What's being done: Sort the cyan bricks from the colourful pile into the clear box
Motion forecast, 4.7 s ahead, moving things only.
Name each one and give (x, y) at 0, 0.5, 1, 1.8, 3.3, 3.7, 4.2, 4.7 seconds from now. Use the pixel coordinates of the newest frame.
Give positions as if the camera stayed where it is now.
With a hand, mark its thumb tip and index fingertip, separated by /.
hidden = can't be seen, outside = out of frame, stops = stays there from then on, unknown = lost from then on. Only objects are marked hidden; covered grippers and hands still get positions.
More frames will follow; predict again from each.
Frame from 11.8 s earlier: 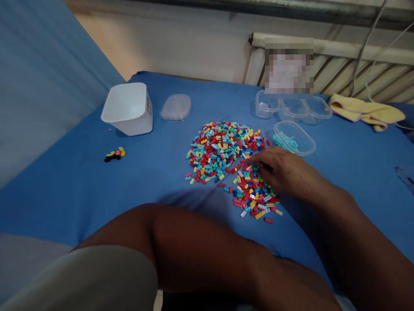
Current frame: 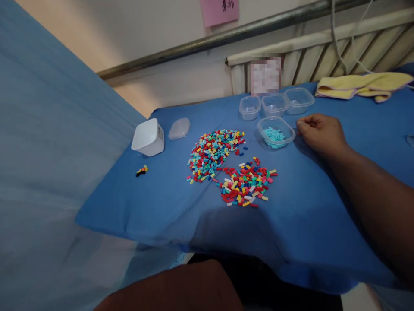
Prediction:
large pile of colourful bricks: (213, 151) (213, 151) (213, 151) (221, 146) (219, 142) stops

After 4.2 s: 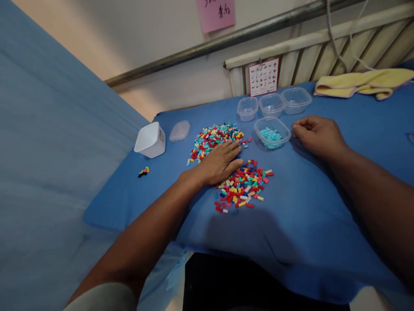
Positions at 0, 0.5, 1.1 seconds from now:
left hand: (245, 162)/(241, 148) (235, 157)/(236, 143) (243, 184)/(240, 161)

